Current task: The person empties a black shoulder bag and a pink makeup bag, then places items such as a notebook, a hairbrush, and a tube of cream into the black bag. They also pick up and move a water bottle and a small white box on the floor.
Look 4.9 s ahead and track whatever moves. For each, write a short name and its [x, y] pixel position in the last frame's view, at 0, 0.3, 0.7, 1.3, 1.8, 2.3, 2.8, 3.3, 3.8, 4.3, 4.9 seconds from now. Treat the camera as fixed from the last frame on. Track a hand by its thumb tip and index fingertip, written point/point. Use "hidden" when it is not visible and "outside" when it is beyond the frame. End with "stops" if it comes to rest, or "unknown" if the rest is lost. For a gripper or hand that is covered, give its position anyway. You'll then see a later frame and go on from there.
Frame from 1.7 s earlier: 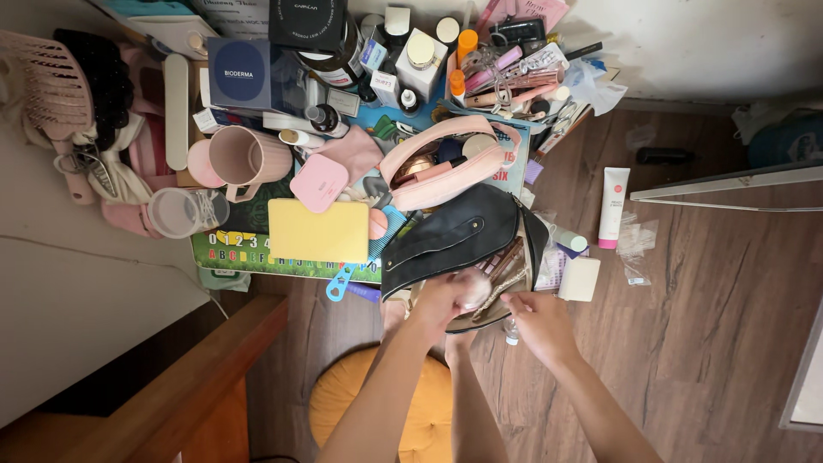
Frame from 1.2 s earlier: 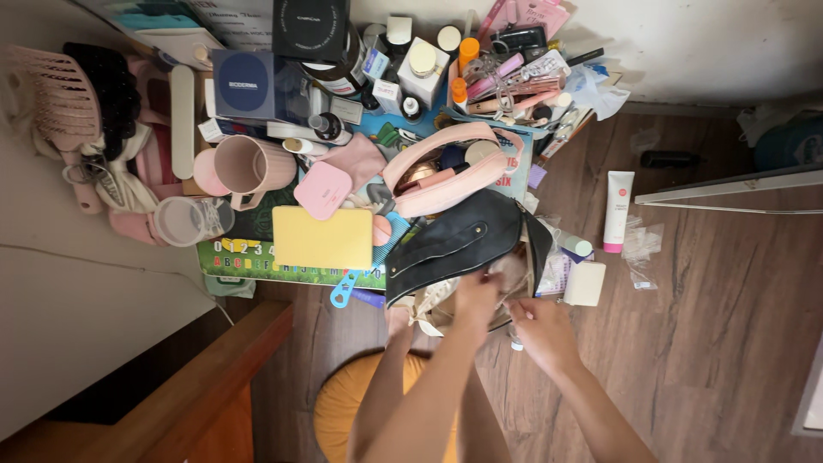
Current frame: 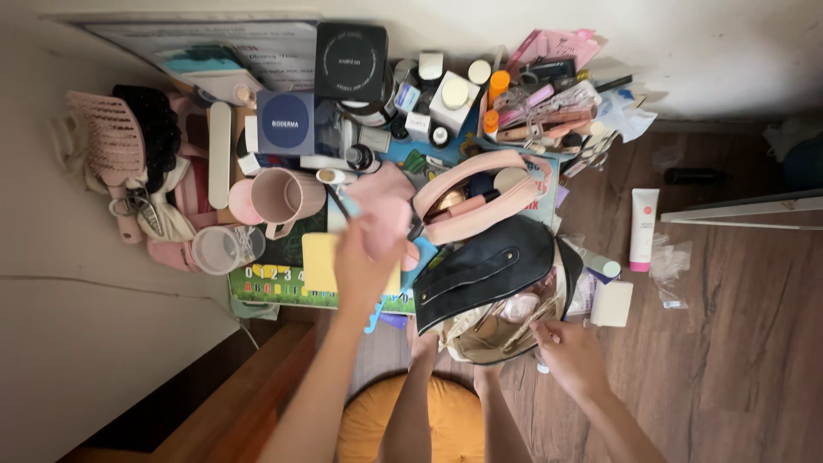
black leather zip bag: [498, 280] [496, 277] [497, 278] [499, 281] [498, 280] [499, 281] [495, 279] [496, 280] [495, 279] [495, 276] [524, 301]
pink square compact: [383, 224] [506, 335] [538, 293] [542, 294] [506, 292] stops
yellow notebook: [329, 262] [329, 262] [329, 262] [329, 262] [329, 262] [346, 267] [307, 278] [306, 265] stops
round pink makeup puff: [409, 256] [409, 256] [409, 256] [409, 256] [409, 256] [409, 256] [409, 256] [403, 250] [428, 266] [482, 299] [482, 299]
left hand: [401, 248]/[372, 223] [484, 334]/[483, 329] [520, 288]/[508, 282] [522, 301]/[520, 292] [413, 287]/[402, 260] [382, 296]/[362, 231] [342, 291]/[308, 232] [402, 253]/[402, 232] [469, 316]/[472, 308] [472, 323]/[466, 314] [489, 303]/[484, 302]
right hand: [532, 324]/[536, 337] [535, 323]/[534, 330] [538, 324]/[539, 342] [538, 323]/[537, 333] [528, 321]/[530, 326] [528, 320]/[532, 318] [525, 317]/[530, 314] [524, 317]/[528, 317] [527, 318]/[528, 316] [523, 318]/[526, 320] [540, 320]/[534, 339]

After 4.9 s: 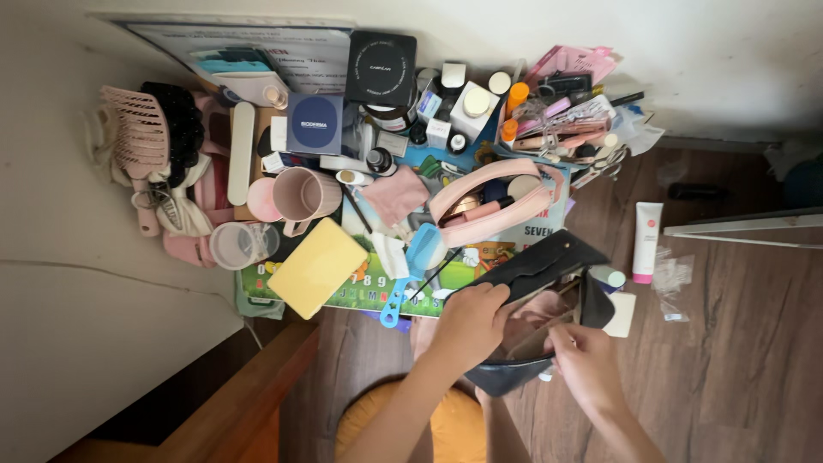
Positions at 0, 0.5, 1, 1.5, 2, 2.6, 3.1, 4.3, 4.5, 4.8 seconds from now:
black leather zip bag: [540, 309] [519, 290] [517, 287] [516, 271] [513, 266] [507, 258] [500, 256] [507, 264] stops
thin black makeup brush: [435, 274] [435, 274] [435, 274] hidden hidden hidden hidden [421, 314] [428, 323] [440, 303]
left hand: [507, 309]/[502, 307] [487, 323]/[486, 320] [424, 283]/[424, 276] [428, 282]/[420, 278] [502, 337]/[498, 328] [469, 286]/[471, 277] [493, 280]/[479, 255] [413, 330]/[413, 324] [436, 333]/[432, 312] [441, 321]/[436, 295]
right hand: [554, 329]/[549, 348] [563, 305]/[544, 331] [528, 282]/[530, 324] [541, 266]/[543, 291] [555, 313]/[540, 323] [536, 289]/[534, 267] [562, 247]/[544, 232] [438, 318]/[446, 293] [448, 302]/[445, 297] [447, 309]/[446, 303]

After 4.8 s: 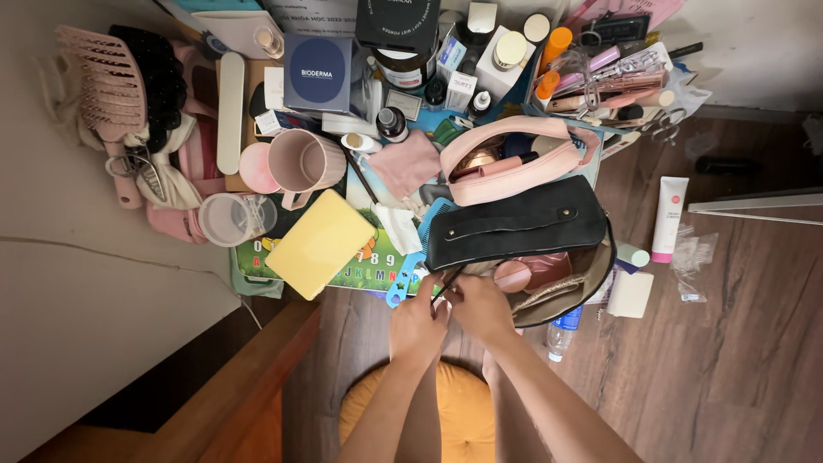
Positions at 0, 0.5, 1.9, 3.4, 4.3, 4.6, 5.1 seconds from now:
black leather zip bag: [521, 247] [521, 245] [507, 236] [514, 228] stops
yellow notebook: [319, 244] [319, 244] [319, 244] [319, 244] [319, 244] [319, 244] [341, 234]
left hand: [445, 305]/[439, 278] [443, 292]/[437, 288] [442, 293]/[438, 290] [500, 285]/[502, 264] [438, 325]/[450, 308] [370, 269]/[343, 238] [354, 282]/[314, 228]
right hand: [451, 292]/[450, 286] [452, 281]/[447, 279] [455, 288]/[450, 282] [520, 266]/[515, 264] [530, 272]/[528, 258] [526, 266]/[523, 253] [554, 265]/[535, 241]

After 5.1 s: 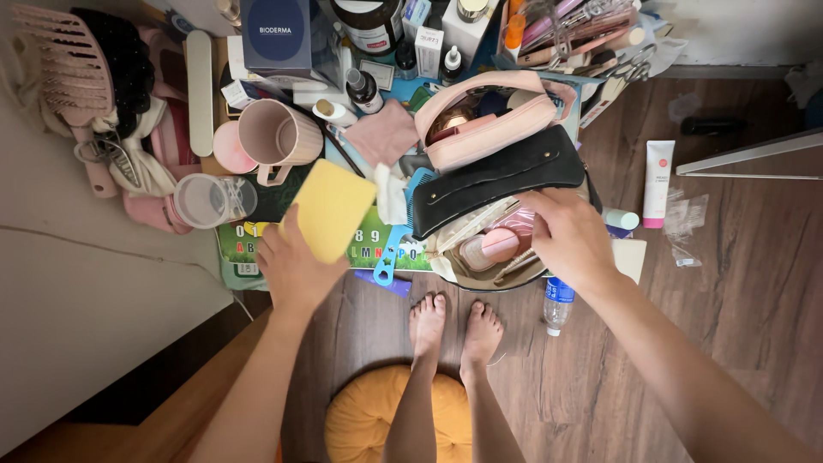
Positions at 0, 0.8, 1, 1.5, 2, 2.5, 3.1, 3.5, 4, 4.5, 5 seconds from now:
black leather zip bag: [504, 201] [489, 201] [495, 199] [509, 201] [502, 205] [490, 200] [480, 212] stops
yellow notebook: [327, 211] [483, 238] [512, 224] [519, 238] stops
clear plastic packets: [685, 228] [685, 228] [685, 228] [685, 228] [685, 228] [685, 228] [685, 228] [685, 228] [689, 219] [742, 260] [742, 260]
left hand: [343, 257]/[297, 203] [492, 292]/[462, 227] [526, 272]/[517, 205] [498, 246]/[492, 211] [502, 243]/[514, 220] [484, 242]/[494, 214] [672, 295]/[696, 275] [654, 269]/[662, 257] [625, 260]/[631, 257] [614, 265]/[618, 262] [610, 292]/[612, 281]
right hand: [542, 218]/[522, 196] [577, 239]/[543, 190] [578, 244]/[541, 186] [554, 251]/[590, 252] [524, 236]/[513, 261] [541, 248]/[515, 266] [681, 291]/[677, 292] [657, 265]/[655, 264] [670, 237]/[679, 221] [657, 249]/[673, 246] [606, 261]/[645, 261]

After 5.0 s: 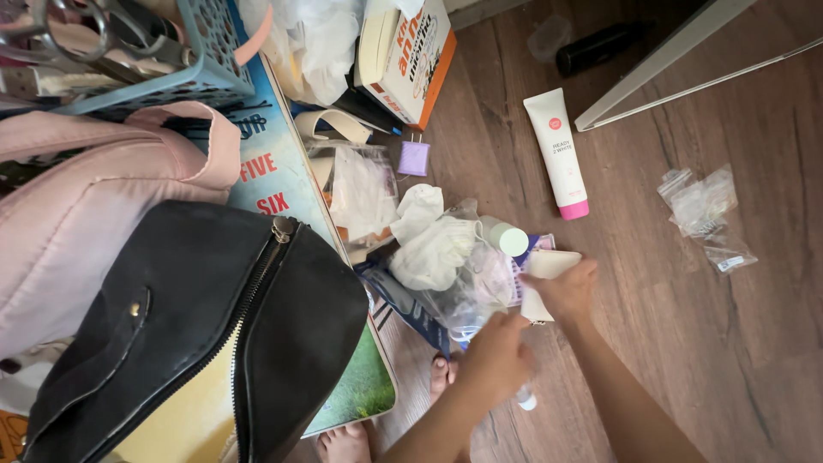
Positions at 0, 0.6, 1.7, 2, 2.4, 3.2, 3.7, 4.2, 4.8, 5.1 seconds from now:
black leather zip bag: [195, 337] [195, 337] [189, 357] [143, 340] [113, 354] [98, 377] [51, 366] hidden hidden hidden
pink makeup bag: [84, 206] [84, 206] [84, 206] [84, 206] [84, 206] [84, 206] [84, 206] outside outside outside
small white wallet: [548, 280] [610, 272] stops
pink false eyelash tray: [502, 278] [526, 277] hidden outside outside outside hidden hidden hidden hidden
left hand: [522, 348]/[523, 324] [538, 311]/[491, 285] outside outside outside outside outside outside outside outside
right hand: [524, 280]/[581, 258] [543, 258]/[557, 242] outside outside outside [167, 383]/[176, 381] [112, 364]/[145, 322] unknown

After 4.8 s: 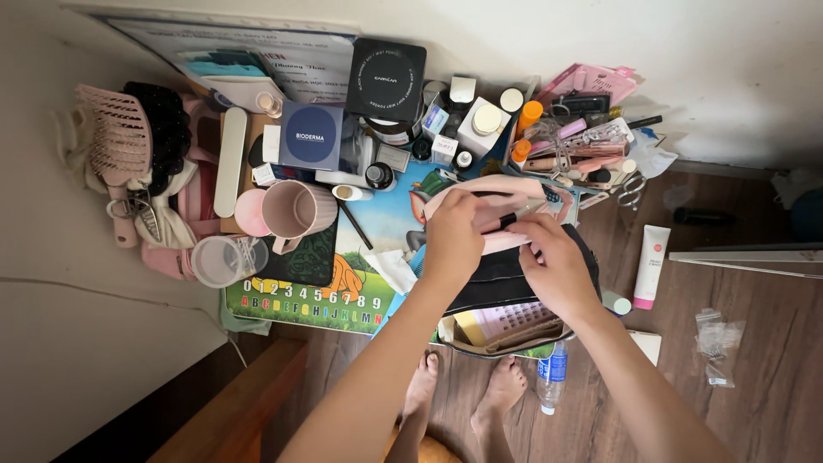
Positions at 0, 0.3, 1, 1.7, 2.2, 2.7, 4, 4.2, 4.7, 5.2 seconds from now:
black leather zip bag: [508, 289] [508, 289] [508, 289] [508, 289] [508, 289] [503, 294] [505, 308] stops
pink makeup bag: [495, 215] [491, 215] [494, 217] [483, 217] [481, 220] [481, 220] [476, 222] [479, 223] [482, 233] [487, 231]
black makeup pencil: [355, 225] [355, 225] [355, 225] [356, 225] [368, 248] [470, 317] hidden hidden hidden hidden
left hand: [470, 226]/[484, 207] [502, 238]/[489, 213] [496, 257]/[489, 224] [366, 243]/[348, 245] [370, 279]/[359, 282] [445, 347]/[437, 347] [419, 245]/[421, 232] [420, 244]/[421, 243] [427, 253]/[428, 252] [426, 264]/[426, 251]
right hand: [523, 250]/[510, 228] [537, 238]/[530, 219] [549, 206]/[536, 205] [542, 216]/[542, 206] [550, 301]/[545, 291] [548, 303]/[542, 261] [513, 244]/[515, 206] [466, 261]/[450, 216] [461, 267]/[451, 228] [434, 261]/[432, 255]

